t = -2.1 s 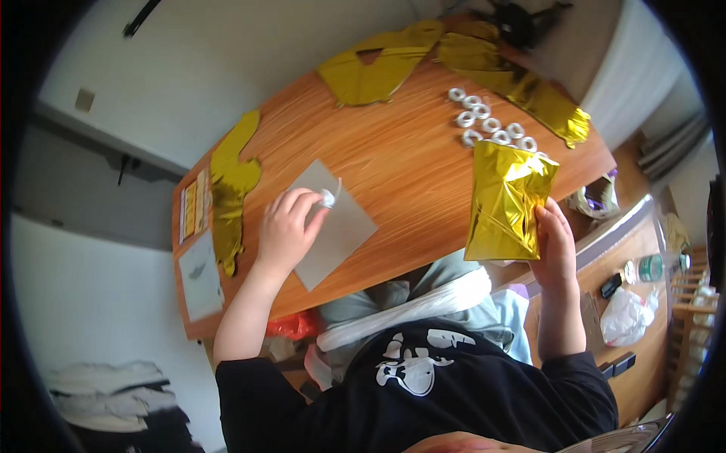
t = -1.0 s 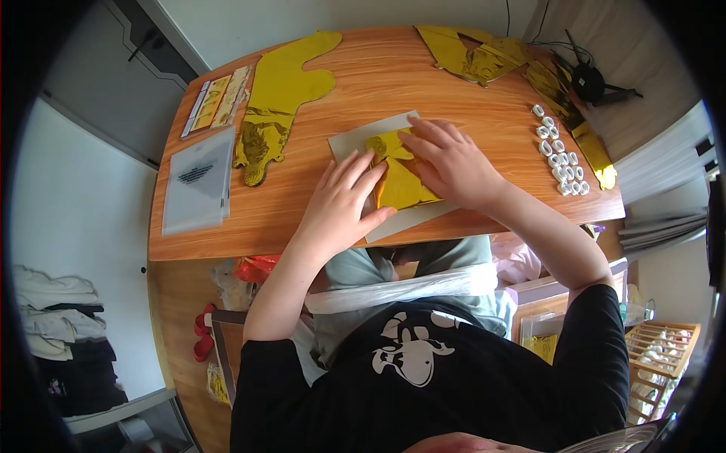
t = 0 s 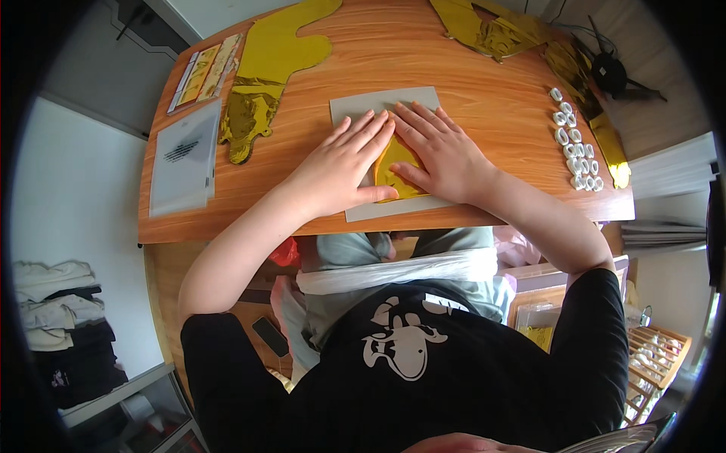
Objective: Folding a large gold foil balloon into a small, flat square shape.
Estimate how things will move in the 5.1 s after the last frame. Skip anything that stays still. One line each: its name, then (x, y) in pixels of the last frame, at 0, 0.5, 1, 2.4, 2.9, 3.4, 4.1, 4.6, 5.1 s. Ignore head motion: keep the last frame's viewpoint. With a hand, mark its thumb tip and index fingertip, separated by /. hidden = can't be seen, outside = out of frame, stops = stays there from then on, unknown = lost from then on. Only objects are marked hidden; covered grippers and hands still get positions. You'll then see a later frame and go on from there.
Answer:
left hand: (394, 197)/(388, 120) (389, 202)/(397, 136) (392, 213)/(413, 161) (384, 211)/(416, 166) (379, 204)/(397, 161) (371, 202)/(349, 118) (362, 209)/(359, 118) (366, 186)/(351, 104) outside
right hand: (396, 168)/(393, 112) (398, 165)/(400, 111) (399, 186)/(411, 115) (461, 200)/(421, 111) (386, 203)/(368, 129) (390, 198)/(369, 124) unknown

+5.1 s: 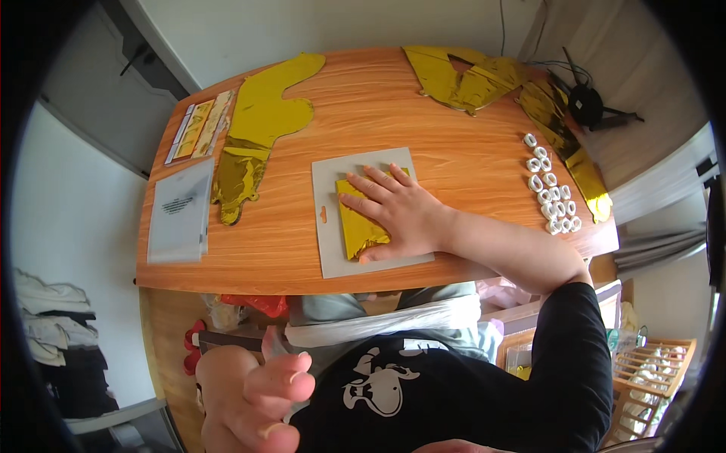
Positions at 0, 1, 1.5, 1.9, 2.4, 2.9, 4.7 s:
folded gold foil balloon: (372, 215) (381, 207) (381, 209) (378, 210) (380, 207) (396, 181) (415, 224)
grey cardboard backing card: (370, 212) (370, 212) (370, 212) (370, 212) (370, 212) (390, 184) (410, 227)
clear plastic bag: (180, 212) (193, 207) (149, 208) (263, 208) (265, 209) (273, 227) (317, 216)
left hand: outside (179, 223)/(176, 216) (124, 211)/(121, 201) (276, 236)/(239, 208) (297, 250)/(306, 220) (335, 242)/(326, 200) (359, 212)/(339, 180)
right hand: (361, 261)/(341, 194) (372, 254)/(358, 187) (372, 254)/(358, 188) (368, 253)/(353, 188) (368, 246)/(356, 183) (369, 209)/(382, 152) (395, 263)/(399, 198)

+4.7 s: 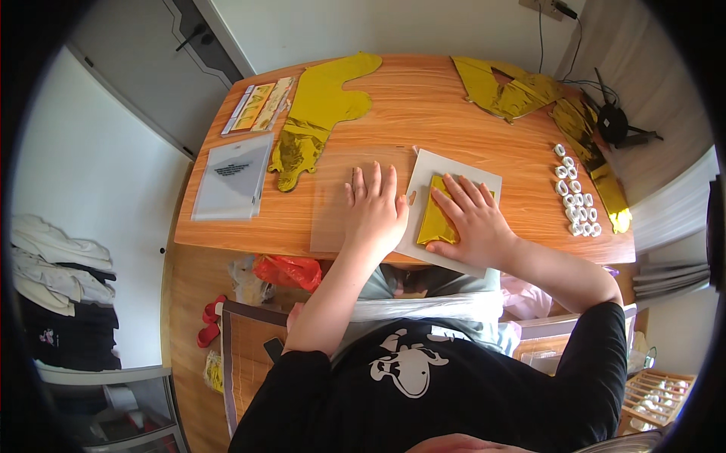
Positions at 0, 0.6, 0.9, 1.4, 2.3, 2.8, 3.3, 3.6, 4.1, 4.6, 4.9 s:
folded gold foil balloon: (451, 213) (457, 214) (455, 213) (439, 205) (408, 203) (416, 205) (417, 213) stops
grey cardboard backing card: (448, 211) (453, 212) (450, 211) (436, 208) (404, 203) (410, 205) (408, 211) stops
clear plastic bag: (362, 199) (369, 194) (370, 193) (376, 197) (381, 197) (393, 201) (391, 207) stops
left hand: (402, 198)/(386, 168) (411, 194)/(405, 167) (413, 196)/(409, 169) (422, 204)/(412, 173) (427, 204)/(418, 169) (410, 223)/(415, 182) (411, 231)/(429, 184) (417, 229)/(434, 189) unknown
right hand: (430, 246)/(439, 188) (434, 247)/(442, 189) (427, 246)/(432, 186) (416, 236)/(432, 178) (426, 245)/(437, 182) (435, 247)/(449, 202) (438, 249)/(447, 206) (434, 259)/(438, 228) (426, 256)/(428, 241) (436, 259)/(429, 242) (441, 261)/(428, 244)

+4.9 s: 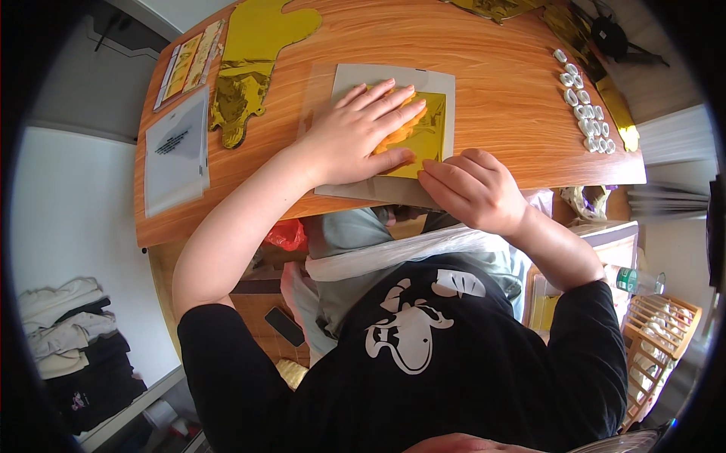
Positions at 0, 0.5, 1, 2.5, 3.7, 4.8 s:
right hand: (444, 193)/(426, 174) (449, 199)/(430, 179) (442, 204)/(431, 176) (423, 183)/(423, 169) (438, 196)/(424, 175) (456, 209)/(441, 193)

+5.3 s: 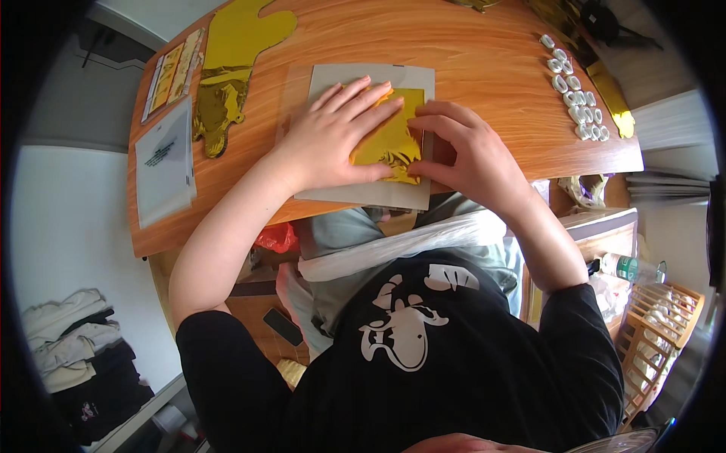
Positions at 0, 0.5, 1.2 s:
folded gold foil balloon: (388, 134) (377, 134) (352, 129)
grey cardboard backing card: (368, 136) (363, 136) (343, 132)
right hand: (421, 166)/(417, 125) (416, 177)/(414, 111) (392, 175)/(400, 104)

